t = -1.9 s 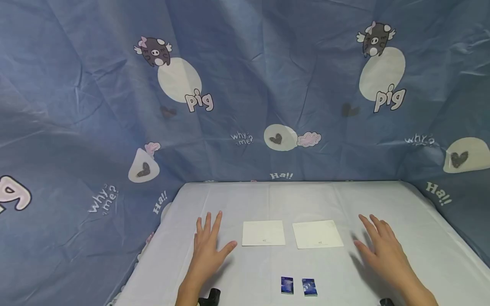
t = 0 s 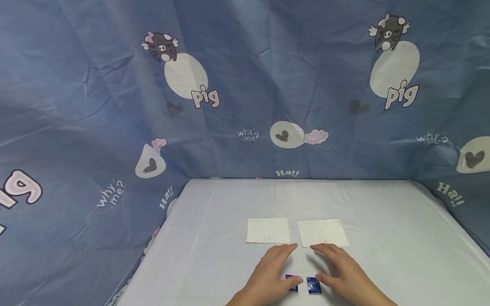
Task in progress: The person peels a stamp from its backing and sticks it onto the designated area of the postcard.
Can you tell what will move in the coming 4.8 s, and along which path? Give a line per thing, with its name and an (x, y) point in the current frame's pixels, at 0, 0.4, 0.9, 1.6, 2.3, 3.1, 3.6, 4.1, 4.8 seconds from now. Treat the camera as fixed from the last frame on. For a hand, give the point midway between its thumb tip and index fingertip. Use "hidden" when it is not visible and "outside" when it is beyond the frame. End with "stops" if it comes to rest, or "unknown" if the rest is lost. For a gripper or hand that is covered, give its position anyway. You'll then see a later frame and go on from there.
blue stamp with white specks: (314, 286) (314, 286) (314, 286) (314, 283) (314, 283) (312, 267) (313, 262) stops
left hand: (294, 260) (301, 268) (303, 275) (307, 284) (307, 280) (304, 263) stops
right hand: (308, 261) (308, 265) (308, 277) (312, 285) (312, 281) (310, 267) (312, 260) (313, 256) (310, 258)

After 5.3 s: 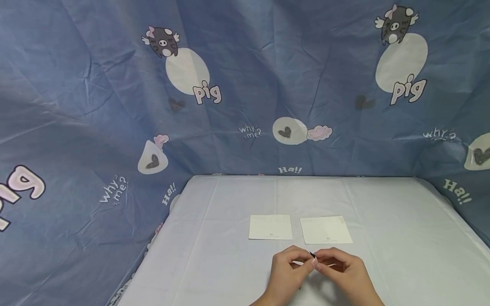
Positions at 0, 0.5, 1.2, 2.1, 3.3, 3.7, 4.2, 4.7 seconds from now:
blue stamp with white specks: (313, 257) (313, 257) (313, 257) (312, 260) (305, 257) (301, 253) (299, 250) (299, 249)
translucent white stamp backing: hidden hidden (316, 263) (318, 263) (321, 258) (320, 260) (320, 268) (319, 279)
left hand: (311, 259) (309, 258) (308, 259) (305, 261) (297, 255) (293, 252) (291, 248) (291, 248)
right hand: (309, 259) (310, 260) (312, 260) (316, 260) (319, 257) (319, 259) (319, 268) (318, 278)

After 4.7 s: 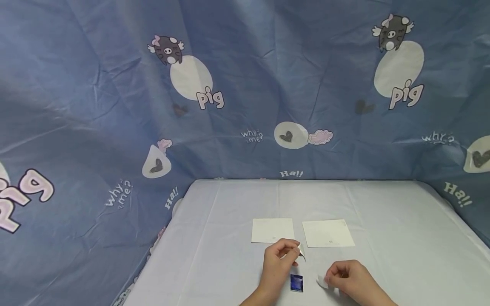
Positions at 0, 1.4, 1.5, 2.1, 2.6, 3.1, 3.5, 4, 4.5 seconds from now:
blue stamp with white specks: (302, 252) (305, 255) (304, 255) (307, 254) (310, 255) (312, 251) (311, 251) (315, 246) (324, 232)
left hand: (294, 250) (297, 251) (297, 252) (301, 253) (304, 255) (304, 252) (304, 251) (308, 247) (309, 237)
right hand: (321, 280) (313, 251) (309, 250) (301, 253) (305, 250) (307, 249) (309, 249) (314, 243) (322, 231)

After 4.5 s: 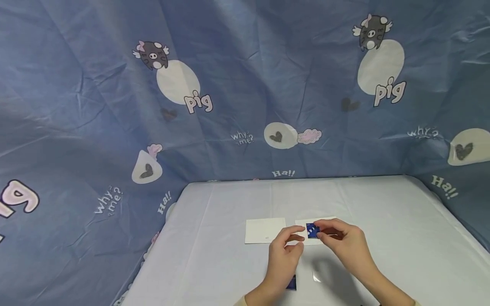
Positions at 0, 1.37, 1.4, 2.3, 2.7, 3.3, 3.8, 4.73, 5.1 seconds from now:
blue stamp with white specks: (312, 230) (327, 217) (327, 217) (329, 222) stops
left hand: (299, 236) (294, 224) (295, 224) (300, 235) stops
right hand: (311, 229) (324, 215) (325, 215) (328, 220) (328, 222) stops

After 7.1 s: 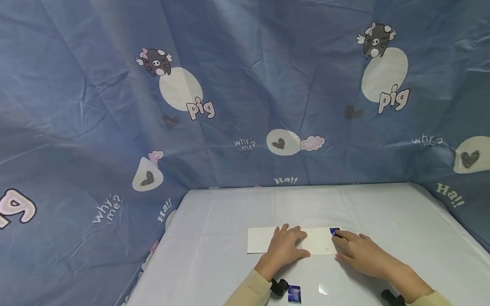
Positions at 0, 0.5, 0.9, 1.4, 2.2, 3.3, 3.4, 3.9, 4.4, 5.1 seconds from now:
blue-purple stamp: (294, 294) (294, 294) (294, 294) (294, 294) (294, 294) (294, 294) (294, 294) (293, 293) (294, 294) (294, 283)
left hand: (303, 244) (304, 239) (301, 235) (294, 246) (284, 268) (288, 294) (287, 295) (286, 294) (286, 291) (287, 277)
right hand: (329, 246) (330, 241) (326, 241) (319, 246) (296, 269) (291, 294) (292, 295) (292, 295) (291, 292) (290, 283)

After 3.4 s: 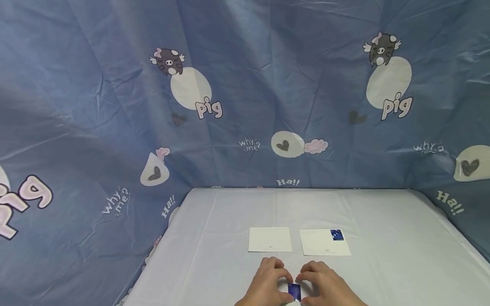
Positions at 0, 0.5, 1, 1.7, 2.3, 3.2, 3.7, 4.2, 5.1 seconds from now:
blue-purple stamp: (295, 292) (294, 292) (295, 292) (295, 281) (295, 276) stops
left hand: (289, 292) (287, 291) (288, 288) (289, 274) stops
right hand: (293, 293) (293, 293) (292, 290) (292, 280) (294, 275) (292, 276) (294, 275) (296, 273) (299, 270)

